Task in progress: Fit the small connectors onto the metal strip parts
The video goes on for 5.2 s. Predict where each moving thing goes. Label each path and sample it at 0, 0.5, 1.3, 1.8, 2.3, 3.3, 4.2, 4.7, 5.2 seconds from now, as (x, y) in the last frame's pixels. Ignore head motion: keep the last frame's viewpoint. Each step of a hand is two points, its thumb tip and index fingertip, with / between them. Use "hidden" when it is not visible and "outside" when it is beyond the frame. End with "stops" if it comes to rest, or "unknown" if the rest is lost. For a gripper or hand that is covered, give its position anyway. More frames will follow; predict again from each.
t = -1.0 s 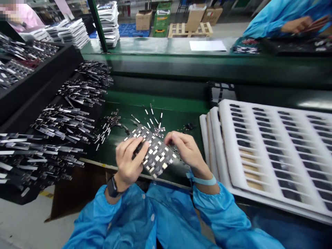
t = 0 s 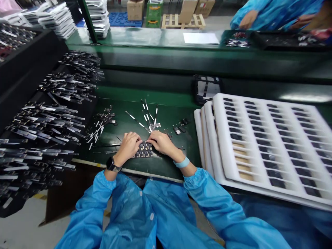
black circuit board panel with flex strips: (142, 149) (144, 150) (139, 148) (123, 141) (124, 138) stops
thin black and silver flex cable: hidden hidden hidden hidden hidden (108, 122) (133, 111) (177, 80) (170, 84)
left hand: (140, 140)/(140, 143) (143, 140)/(143, 144) (138, 138)/(136, 142) (137, 132)/(137, 130) (152, 133)/(153, 131) (109, 125)/(111, 118) (128, 107)/(128, 109) (177, 78)/(178, 77) (162, 89)/(166, 91)
right hand: (147, 140)/(150, 144) (148, 140)/(150, 144) (147, 137)/(147, 138) (161, 125)/(159, 122) (181, 119)/(184, 114) (167, 123)/(165, 123) (168, 121)/(165, 123) (173, 117)/(169, 118) (173, 117)/(169, 118)

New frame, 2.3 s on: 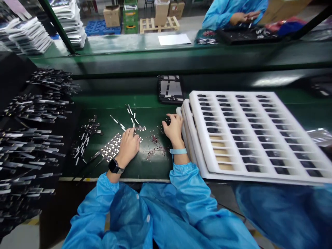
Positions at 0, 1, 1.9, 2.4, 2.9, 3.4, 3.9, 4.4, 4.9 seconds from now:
black circuit board panel with flex strips: (112, 147) (112, 147) (112, 147) (112, 147) (112, 147) (118, 147) (123, 154) (125, 154) (128, 154)
thin black and silver flex cable: hidden (95, 133) (113, 121) (154, 85) (150, 88) (140, 93) stops
left hand: (139, 138)/(140, 136) (96, 136)/(97, 129) (106, 119)/(107, 121) (154, 82)/(154, 82) (143, 94)/(147, 95) (112, 141)/(111, 140) (118, 148)/(118, 147) (123, 146)/(123, 147) (125, 145)/(126, 147)
right hand: (165, 120)/(167, 115) (151, 127)/(150, 127) (151, 125)/(150, 126) (156, 120)/(152, 122) (156, 120)/(152, 122) (138, 133)/(136, 134) (125, 140)/(126, 143) (128, 142)/(130, 144) (130, 142)/(130, 145)

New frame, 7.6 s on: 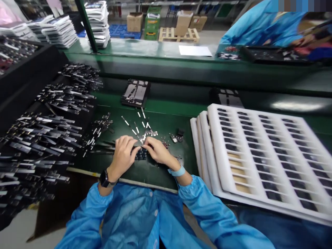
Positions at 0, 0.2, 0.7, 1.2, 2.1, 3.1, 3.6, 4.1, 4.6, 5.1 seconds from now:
black circuit board panel with flex strips: (140, 152) (134, 142) (127, 146) (128, 157) (134, 158) (134, 159) (136, 159) (132, 158) stops
left hand: (136, 147)/(135, 146) (137, 155)/(126, 145) (117, 157)/(118, 151) (116, 157)/(118, 154) (132, 151)/(133, 151) (133, 154)/(131, 153) (136, 155)/(134, 152) (129, 155)/(128, 153) (125, 152)/(124, 149) (127, 155)/(126, 153)
right hand: (143, 145)/(147, 149) (149, 139)/(152, 145) (137, 148)/(133, 148) (136, 147)/(139, 151) (136, 150)/(138, 153) (135, 153)/(138, 153) (139, 149)/(143, 155) (137, 153)/(138, 151) (137, 153)/(139, 152) (132, 154)/(136, 152)

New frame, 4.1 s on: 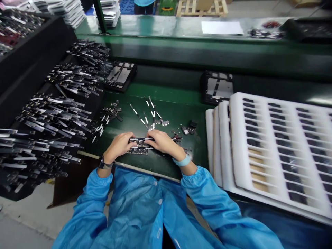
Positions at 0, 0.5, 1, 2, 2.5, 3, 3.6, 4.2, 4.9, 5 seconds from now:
narrow circuit board strip: hidden hidden hidden hidden hidden (123, 130) (117, 132) stops
thin black and silver flex cable: hidden hidden hidden hidden hidden hidden hidden hidden (156, 93) (167, 86)
left hand: (137, 143)/(136, 140) (133, 139)/(132, 137) (135, 142)/(134, 141) (130, 142)/(131, 143) (125, 139)/(125, 141) (117, 136)/(114, 134) (126, 149)/(126, 143) (111, 119)/(112, 120) (161, 72)/(158, 76) (173, 66)/(170, 67)
right hand: (145, 141)/(146, 139) (146, 141)/(147, 140) (140, 142)/(144, 140) (141, 142)/(142, 143) (142, 141)/(143, 140) (160, 129)/(161, 119) (180, 123)/(178, 123) (162, 128)/(161, 131) (181, 119)/(177, 122) (190, 117)/(185, 119)

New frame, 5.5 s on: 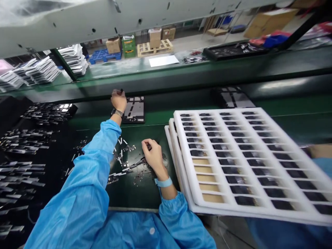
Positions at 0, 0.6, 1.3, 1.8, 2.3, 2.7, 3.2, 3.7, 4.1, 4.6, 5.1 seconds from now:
black circuit board panel with flex strips: (117, 176) (117, 176) (114, 181) (115, 175) (122, 180) (124, 184) (121, 181) (127, 180) (127, 180) stops
left hand: (126, 95)/(125, 95) (117, 128)/(118, 127) (102, 189)/(98, 189) (110, 197)/(109, 198) (108, 180)/(108, 182) (109, 193)/(110, 196) (108, 182)/(109, 184) (116, 180)/(116, 184) (118, 179)/(118, 182) (117, 178)/(116, 184) (116, 178)/(115, 184)
right hand: (144, 143)/(142, 145) (135, 152)/(133, 153) (111, 189)/(114, 193) (113, 179)/(116, 183) (118, 179)/(119, 182) (118, 181)/(121, 184) (118, 177)/(121, 180) stops

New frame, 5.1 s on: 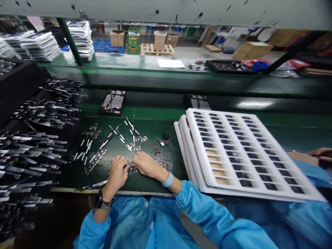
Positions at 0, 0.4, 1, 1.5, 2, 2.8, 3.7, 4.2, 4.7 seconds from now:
black circuit board panel with flex strips: (132, 167) (128, 169) (127, 173) (125, 173) (121, 173) (121, 173) (120, 175) (117, 173) (116, 176)
left hand: (128, 165)/(128, 170) (124, 168)/(124, 170) (123, 168)/(122, 174) (123, 168)/(122, 173) (117, 168)/(115, 174) (117, 168)/(116, 174) (117, 168)/(116, 175) (114, 170)/(112, 174) (112, 170)/(110, 177)
right hand: (131, 164)/(134, 167) (131, 165)/(135, 168) (128, 167)/(133, 172) (125, 166)/(128, 168) (121, 166)/(126, 169) (122, 167)/(125, 170) (120, 168)/(121, 172) (119, 168)/(123, 170) (118, 168)/(120, 172)

